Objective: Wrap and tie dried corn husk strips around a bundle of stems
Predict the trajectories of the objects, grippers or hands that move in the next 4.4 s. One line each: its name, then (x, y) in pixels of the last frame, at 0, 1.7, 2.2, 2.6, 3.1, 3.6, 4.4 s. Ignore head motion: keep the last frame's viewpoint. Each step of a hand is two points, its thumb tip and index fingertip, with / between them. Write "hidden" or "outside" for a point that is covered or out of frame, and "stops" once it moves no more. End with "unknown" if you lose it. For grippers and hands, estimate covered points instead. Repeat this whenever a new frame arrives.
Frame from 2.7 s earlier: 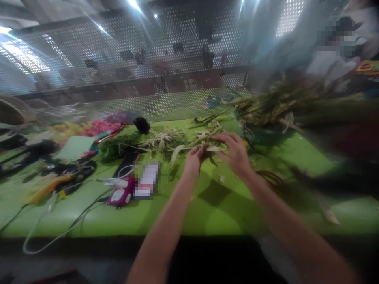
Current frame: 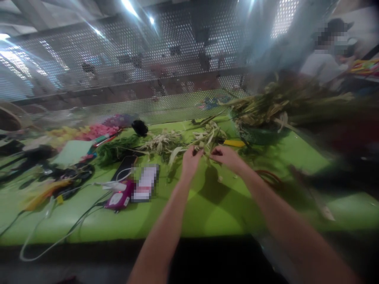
small bundle of dried corn husk strips and stems: (205, 147) (208, 148) (203, 149) (208, 151) (208, 151) (208, 152) (207, 157)
right hand: (192, 158)/(196, 159) (206, 139)/(203, 140) (191, 156)/(192, 156) (196, 156)/(199, 158) (197, 156)/(199, 158) (195, 156)/(195, 156) (194, 158)/(187, 157)

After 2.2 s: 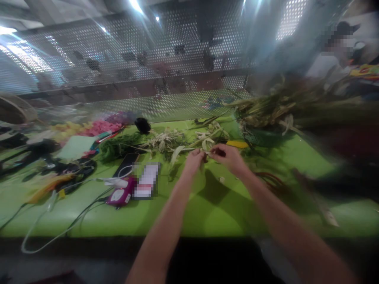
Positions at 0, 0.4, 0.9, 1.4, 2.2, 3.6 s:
small bundle of dried corn husk strips and stems: (206, 150) (211, 152) (211, 152) (211, 153) (209, 157) (194, 153)
left hand: (191, 154)/(188, 157) (192, 158)/(190, 160) (192, 157)/(191, 161) (193, 159)/(194, 159) (194, 162)/(195, 161) (182, 146)/(180, 149)
right hand: (194, 156)/(195, 156) (198, 156)/(201, 158) (200, 156)/(201, 158) (198, 156)/(198, 156) (196, 158)/(189, 157) (190, 173)/(188, 176)

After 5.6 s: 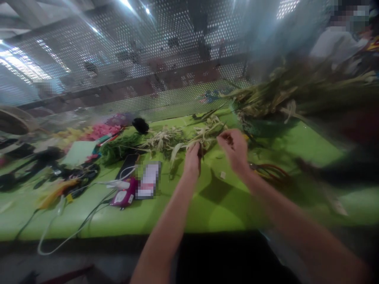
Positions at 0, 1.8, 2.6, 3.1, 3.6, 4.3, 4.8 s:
small bundle of dried corn husk strips and stems: (202, 145) (211, 142) (213, 144) (213, 144) (219, 146) (213, 143) (210, 145)
left hand: (184, 143)/(186, 142) (189, 143)/(191, 144) (196, 148)/(197, 150) (196, 150)/(198, 149) (203, 154)/(204, 152) (195, 147)/(196, 150) (195, 145)/(194, 148)
right hand: (202, 139)/(204, 139) (198, 144)/(200, 141) (198, 143)/(200, 140) (199, 141)/(200, 142) (202, 138)/(207, 141) (196, 146)/(196, 144) (195, 148)/(193, 144)

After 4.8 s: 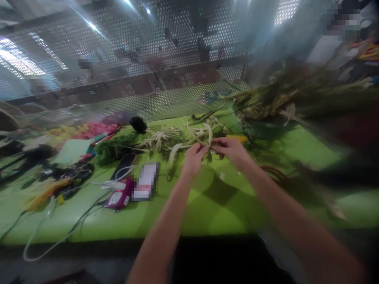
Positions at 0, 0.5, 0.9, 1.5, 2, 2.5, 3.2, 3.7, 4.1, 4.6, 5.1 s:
small bundle of dried corn husk strips and stems: (210, 146) (213, 146) (212, 145) (212, 150) (207, 146) (213, 148) (203, 147) (196, 153) (208, 146) (207, 146) (210, 148)
left hand: (194, 146)/(194, 149) (199, 152)/(198, 154) (196, 154)/(196, 157) (201, 156)/(199, 159) (190, 146)/(190, 148) (199, 154)/(198, 154) (184, 144)/(180, 146) (184, 144)/(180, 146) (191, 146)/(189, 146) (192, 147)/(188, 147) (196, 155)/(196, 152)
right hand: (195, 149)/(192, 145) (197, 145)/(200, 146) (197, 146)/(198, 141) (196, 149)/(198, 149) (193, 147)/(194, 150) (195, 145)/(201, 148) (198, 150)/(194, 143) (181, 170)/(179, 171) (196, 145)/(197, 144) (194, 148)/(197, 147) (195, 147)/(198, 143)

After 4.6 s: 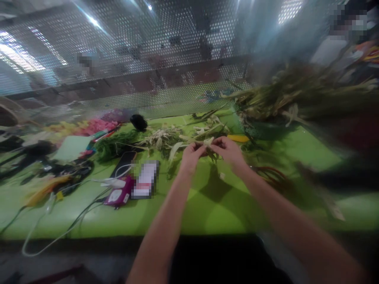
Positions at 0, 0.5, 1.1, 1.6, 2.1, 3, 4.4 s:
left hand: (193, 146)/(189, 147) (197, 154)/(197, 152) (195, 149)/(193, 147) (193, 150)/(192, 149) (193, 155)/(193, 155) (196, 153)/(198, 154) (196, 160)/(195, 162)
right hand: (195, 148)/(198, 146) (196, 146)/(200, 143) (195, 149)/(197, 146) (195, 146)/(197, 148) (193, 153)/(191, 152) (197, 144)/(199, 147) (195, 155)/(195, 157)

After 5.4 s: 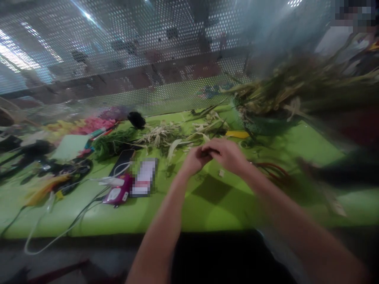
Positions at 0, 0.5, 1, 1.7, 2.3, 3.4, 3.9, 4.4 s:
small bundle of dried corn husk strips and stems: (207, 150) (199, 146) (202, 145) (197, 142) (200, 144) (215, 145) (220, 146) (213, 145)
left hand: (197, 158)/(197, 155) (185, 141)/(184, 142) (186, 140)/(186, 141) unknown
right hand: (195, 153)/(185, 153) (192, 149)/(187, 146) (187, 155)/(185, 155) (188, 152)/(189, 149) (196, 144)/(199, 145) (196, 141)/(200, 142) (198, 137)/(201, 138) (198, 137)/(204, 142)

